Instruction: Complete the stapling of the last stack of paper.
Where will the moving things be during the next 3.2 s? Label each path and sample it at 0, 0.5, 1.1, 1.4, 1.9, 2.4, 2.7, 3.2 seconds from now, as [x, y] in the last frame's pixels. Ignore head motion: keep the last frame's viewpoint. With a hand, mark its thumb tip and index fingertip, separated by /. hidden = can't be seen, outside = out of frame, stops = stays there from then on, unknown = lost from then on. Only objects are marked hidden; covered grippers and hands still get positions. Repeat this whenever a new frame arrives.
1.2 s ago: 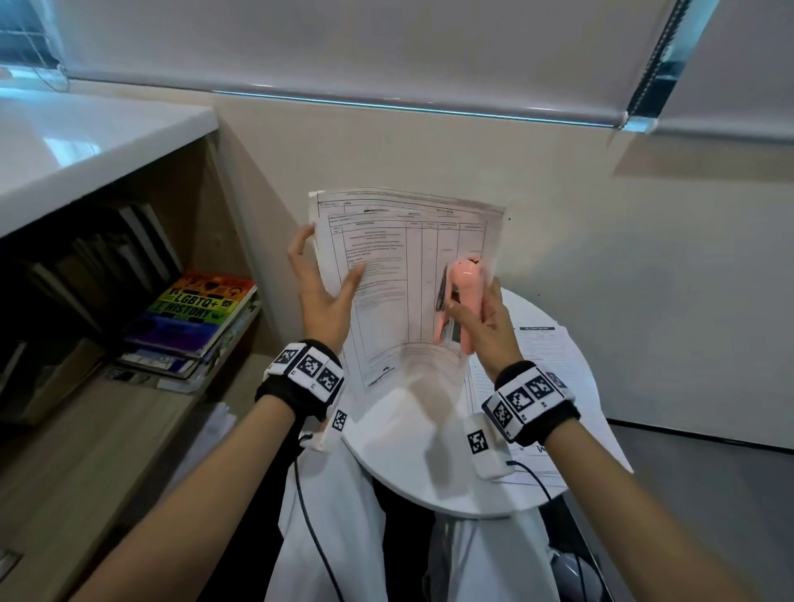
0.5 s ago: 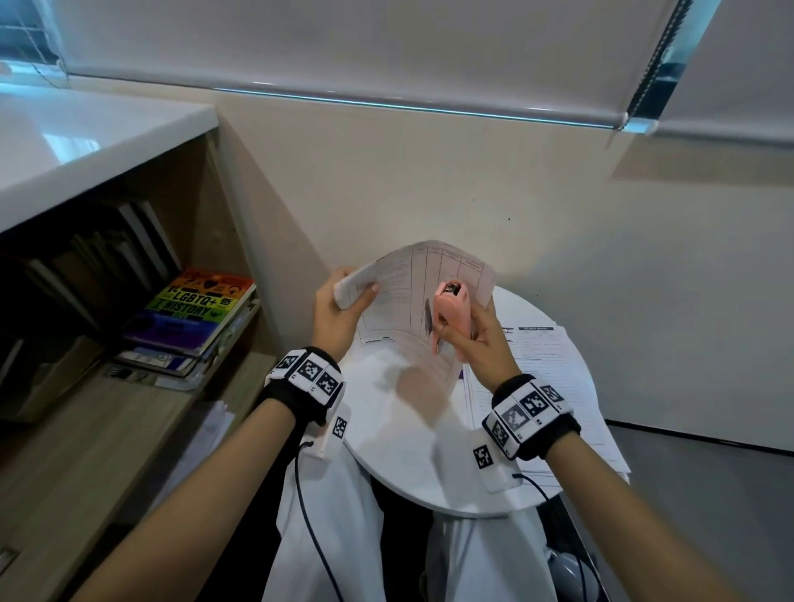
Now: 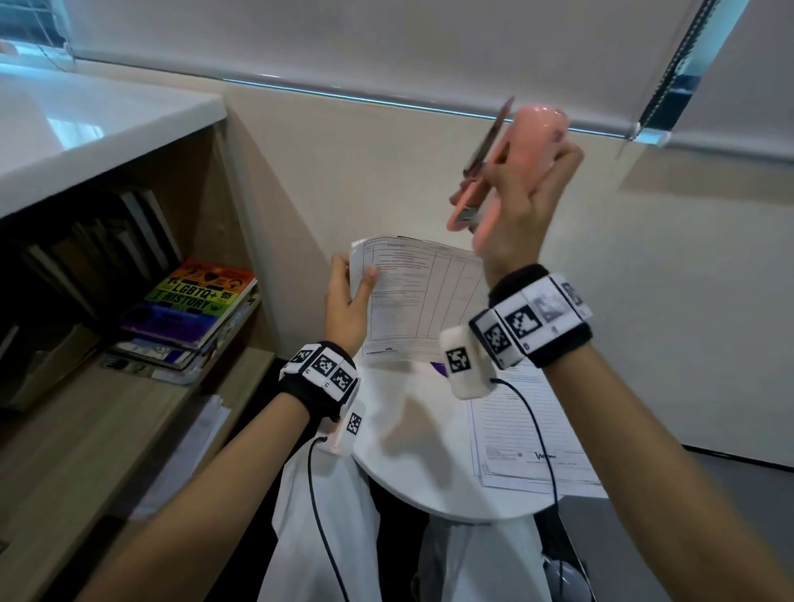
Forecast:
pink stapler: [511, 171] [395, 192] [395, 190] [400, 187] [528, 310] [574, 392] [567, 421] [497, 386]
stack of printed table forms: [416, 298] [458, 298] [451, 277] [458, 290] [445, 313] [519, 409] [511, 412] [439, 384]
pile of documents with black header: [527, 428] [527, 428] [527, 428] [527, 428] [527, 428] [528, 355] [529, 340] [459, 315]
left hand: [376, 264]/[372, 262] [364, 251]/[362, 272] [369, 254]/[362, 271] [367, 253]/[360, 269] [374, 248]/[387, 243] [485, 404]/[470, 361] [494, 411]/[459, 367] [416, 379]/[379, 343]
right hand: [487, 164]/[526, 147] [381, 158]/[394, 169] [375, 164]/[387, 176] [381, 152]/[393, 170] [519, 274]/[516, 265] [555, 364]/[568, 383] [550, 390]/[572, 416] [484, 362]/[488, 380]

